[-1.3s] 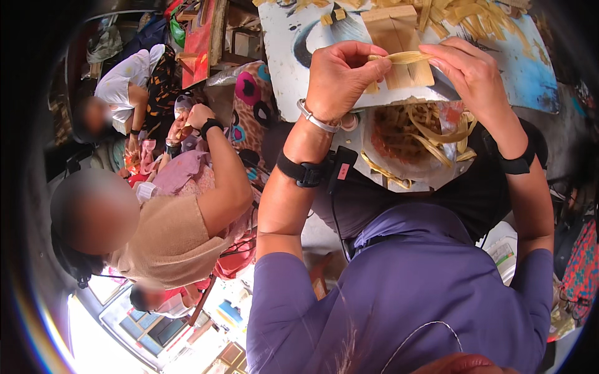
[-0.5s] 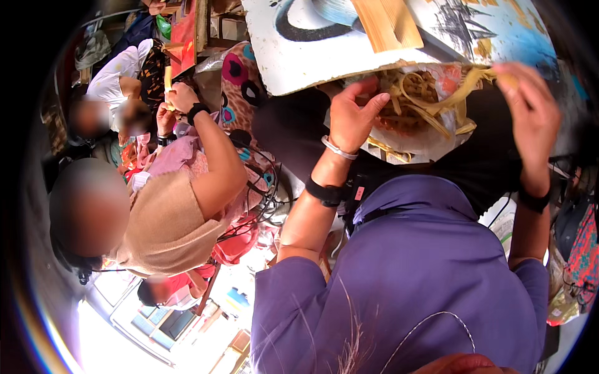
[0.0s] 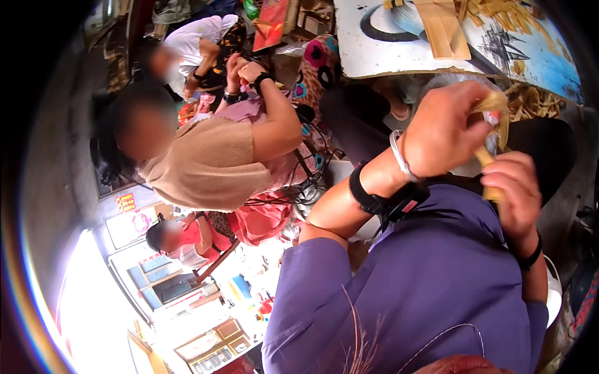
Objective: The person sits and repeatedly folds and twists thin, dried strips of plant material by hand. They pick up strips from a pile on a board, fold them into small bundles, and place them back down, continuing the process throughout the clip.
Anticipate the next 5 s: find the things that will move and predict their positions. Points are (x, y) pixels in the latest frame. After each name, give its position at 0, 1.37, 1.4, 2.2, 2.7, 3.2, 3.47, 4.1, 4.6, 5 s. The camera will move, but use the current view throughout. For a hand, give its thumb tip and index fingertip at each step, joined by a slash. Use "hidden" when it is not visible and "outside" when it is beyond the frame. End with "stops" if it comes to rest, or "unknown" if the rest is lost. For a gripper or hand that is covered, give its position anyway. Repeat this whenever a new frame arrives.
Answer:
long yellow dried strip: (489, 140) (474, 135) (474, 135) (466, 129) (473, 141) (468, 133) (459, 139) (477, 159) (473, 134) (460, 143)
left hand: (487, 122)/(492, 106) (454, 109)/(455, 109) (454, 109)/(456, 109) (449, 117)/(443, 116) (462, 146)/(464, 127) (462, 135)/(450, 136) (442, 122)/(443, 140) (467, 154)/(468, 147) (460, 140)/(452, 135) (451, 121)/(448, 150)
right hand: (499, 186)/(494, 179) (496, 137)/(479, 126) (493, 138)/(479, 127) (481, 137)/(481, 130) (485, 150)/(485, 143) (473, 140)/(469, 121) (472, 148)/(473, 138) (483, 150)/(481, 155) (479, 139)/(469, 151) (474, 146)/(475, 148)

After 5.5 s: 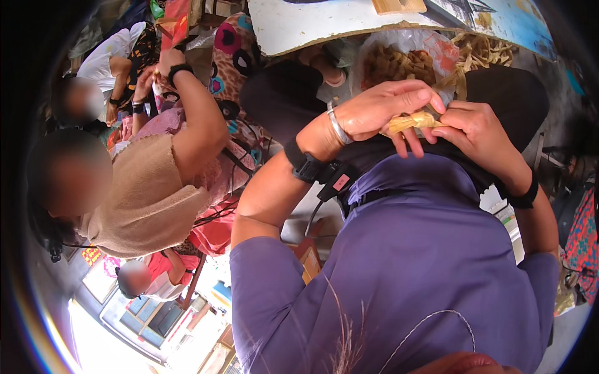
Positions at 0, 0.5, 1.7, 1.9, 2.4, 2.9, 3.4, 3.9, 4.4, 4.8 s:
long yellow dried strip: (421, 121) (421, 116) outside (469, 29) (418, 103) (458, 68) (450, 94) (435, 83) (422, 67) (417, 94)
small knotted yellow strip piece: hidden hidden outside (380, 57) hidden hidden hidden hidden hidden hidden
left hand: (421, 84)/(435, 116) (441, 93)/(440, 113) outside (367, 34)/(376, 35) (425, 82)/(423, 73) (439, 88)/(438, 78) (430, 88)/(444, 73) (423, 68)/(428, 58) (429, 84)/(410, 74) (400, 94)/(387, 98)
right hand: (437, 129)/(447, 125) (446, 117)/(449, 124) outside (478, 19)/outside (444, 130)/(441, 119) (464, 58)/(469, 48) (450, 102)/(449, 83) (457, 79)/(439, 69) (444, 76)/(424, 60) (441, 104)/(435, 96)

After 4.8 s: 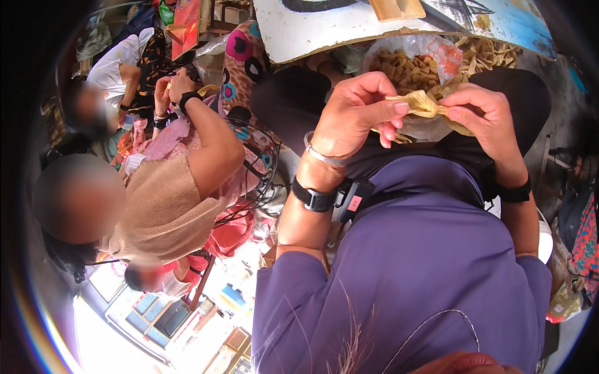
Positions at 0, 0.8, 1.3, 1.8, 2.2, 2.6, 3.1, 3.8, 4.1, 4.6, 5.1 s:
long yellow dried strip: (424, 104) (426, 114) (422, 119) (432, 116) (416, 107) (427, 114) (432, 100) (432, 97) (439, 122) (426, 98) (429, 75)
left hand: (408, 104)/(395, 108) (402, 80)/(404, 89) (408, 100)/(413, 85) (419, 89)/(429, 96) (384, 72)/(399, 86) (412, 118)/(414, 91) (416, 69)/(423, 98) (420, 102)/(415, 93) (429, 119)/(426, 131) (383, 75)/(399, 103) (413, 73)/(408, 59)
right hand: (447, 112)/(441, 105) (447, 128)/(441, 130) (439, 121)/(427, 115) (428, 127)/(431, 103) (438, 125)/(437, 115) (440, 127)/(434, 125) (454, 107)/(454, 107) (442, 110)/(431, 83) (436, 141)/(433, 114) (447, 110)/(439, 97) (444, 83)/(436, 72)

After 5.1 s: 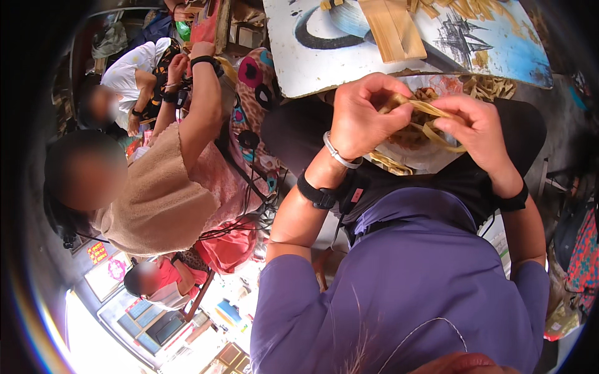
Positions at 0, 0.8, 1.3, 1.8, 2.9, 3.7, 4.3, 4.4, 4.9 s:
long yellow dried strip: (426, 110) (400, 25) (430, 20) (444, 129) (437, 137) (442, 149) (441, 127) (435, 120) (424, 130)
left hand: (410, 109)/(407, 96) (374, 29)/(373, 26) (368, 40)/(371, 40) (414, 126)/(419, 137) (416, 119)/(426, 102) (429, 144)/(437, 133) (435, 133)/(433, 122) (431, 129)/(427, 115) (397, 120)/(397, 121)
right hand: (439, 117)/(432, 106) (419, 24)/(419, 21) (431, 20)/(435, 17) (448, 159)/(447, 154) (462, 144)/(467, 122) (448, 162)/(442, 145) (452, 129)/(427, 116) (447, 127)/(428, 114) (450, 139)/(442, 129)

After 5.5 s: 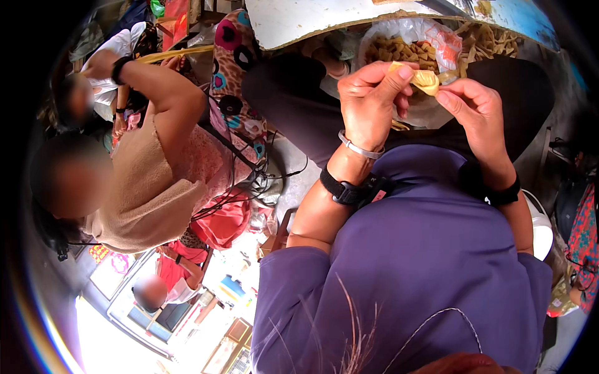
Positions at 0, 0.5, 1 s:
long yellow dried strip: (426, 81) (434, 83) (451, 107)
left hand: (406, 65)/(413, 67) (407, 71)/(413, 75) (434, 99)/(427, 100)
right hand: (439, 95)/(437, 94) (451, 100)/(447, 91) (445, 120)/(446, 94)

